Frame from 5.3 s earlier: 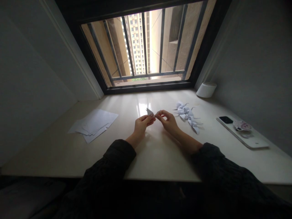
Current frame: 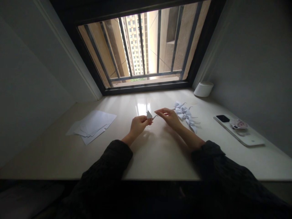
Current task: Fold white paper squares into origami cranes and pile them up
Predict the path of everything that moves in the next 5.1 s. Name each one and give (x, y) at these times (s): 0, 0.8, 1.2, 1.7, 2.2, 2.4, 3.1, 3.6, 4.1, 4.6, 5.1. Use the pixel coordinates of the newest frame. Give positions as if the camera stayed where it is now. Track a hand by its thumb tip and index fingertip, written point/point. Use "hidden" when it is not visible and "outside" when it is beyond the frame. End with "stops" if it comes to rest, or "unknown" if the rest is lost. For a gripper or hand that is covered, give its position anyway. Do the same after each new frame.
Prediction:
left hand: (153, 119)/(152, 121) (155, 123)/(153, 124) (150, 117)/(151, 117) (148, 115)/(148, 116) (150, 115)/(150, 113) (151, 117)/(151, 116) (149, 118)/(150, 117) (149, 117)/(149, 117) (149, 117)/(149, 117) (148, 115)/(148, 117) (148, 114)/(148, 116)
right hand: (156, 112)/(156, 113) (152, 118)/(153, 118) (152, 119)/(152, 121) (151, 122)/(152, 121) (152, 120)/(152, 120) (152, 120)/(152, 120) (151, 122)/(152, 121) (152, 121)/(153, 120) stops

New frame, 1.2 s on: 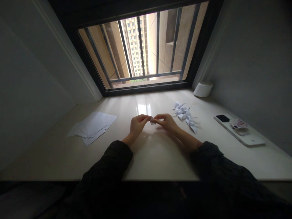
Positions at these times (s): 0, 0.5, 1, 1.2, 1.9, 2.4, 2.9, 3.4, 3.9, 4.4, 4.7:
white origami crane: (152, 119) (152, 118) (153, 117) (153, 117) (152, 118) (153, 117) stops

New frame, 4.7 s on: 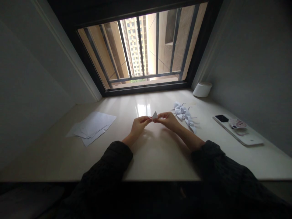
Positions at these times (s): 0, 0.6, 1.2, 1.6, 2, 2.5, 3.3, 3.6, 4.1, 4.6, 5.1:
right hand: (153, 120)/(154, 121) (155, 114)/(154, 114) (154, 118)/(154, 119) (153, 117)/(154, 119) (155, 115)/(155, 116) (155, 114)/(155, 117) (157, 113)/(155, 115) (157, 113)/(155, 115) (154, 115)/(156, 121) (153, 116)/(155, 123) (155, 114)/(154, 122)

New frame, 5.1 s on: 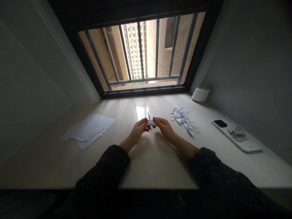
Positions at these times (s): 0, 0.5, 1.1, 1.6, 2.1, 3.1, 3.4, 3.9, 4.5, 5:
left hand: (148, 119)/(150, 125) (146, 118)/(147, 125) (147, 119)/(148, 120) (148, 120)/(148, 120) (151, 122)/(153, 121) (152, 123)/(153, 122) (151, 123)/(153, 121) (144, 118)/(145, 117) (149, 124)/(148, 117) (149, 123)/(147, 117)
right hand: (154, 118)/(152, 127) (156, 117)/(153, 114) (156, 119)/(152, 115) (156, 120)/(151, 115) (158, 120)/(151, 117) (156, 122)/(157, 125) (156, 122)/(157, 125) (153, 118)/(150, 126) (152, 120)/(153, 127) (150, 122)/(153, 129)

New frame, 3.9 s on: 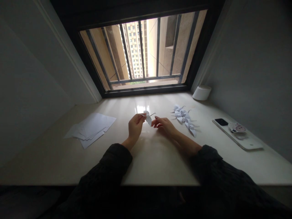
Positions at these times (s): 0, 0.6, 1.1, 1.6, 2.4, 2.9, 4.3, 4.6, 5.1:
white origami crane: (148, 118) (152, 119) (150, 120) (150, 120) (150, 120) (150, 120) (148, 120) (150, 121) (180, 113)
left hand: (146, 117)/(146, 116) (151, 122)/(149, 115) (150, 122)/(149, 116) (149, 121)/(149, 117) (148, 121)/(149, 117) (149, 121)/(150, 117) (147, 120)/(147, 116) (148, 121)/(148, 117) (153, 125)/(149, 114)
right hand: (155, 117)/(151, 124) (154, 118)/(155, 125) (152, 120)/(155, 127) (150, 122)/(149, 126) (149, 125)/(152, 127) (149, 125)/(152, 127) (157, 118)/(156, 115) (157, 118)/(157, 117) (183, 110)/(183, 110)

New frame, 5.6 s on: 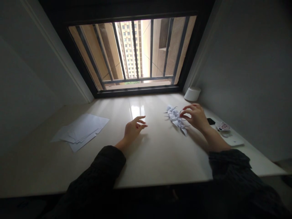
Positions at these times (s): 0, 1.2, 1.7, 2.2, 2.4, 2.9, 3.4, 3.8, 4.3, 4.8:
white paper square: (83, 129) (83, 129) (83, 129) (83, 129) (81, 129) (83, 128) (131, 110) (139, 117) (86, 129) (87, 130)
left hand: (147, 126)/(146, 118) (122, 115)/(121, 113) unknown
right hand: (180, 116)/(181, 115) (139, 132)/(138, 132) (139, 135)/(137, 134) (139, 135)/(137, 135) (139, 135)/(137, 135) (138, 135)/(137, 135) (144, 125)/(148, 108) (148, 120)/(148, 115) (145, 123)/(145, 117) (144, 124)/(144, 118)

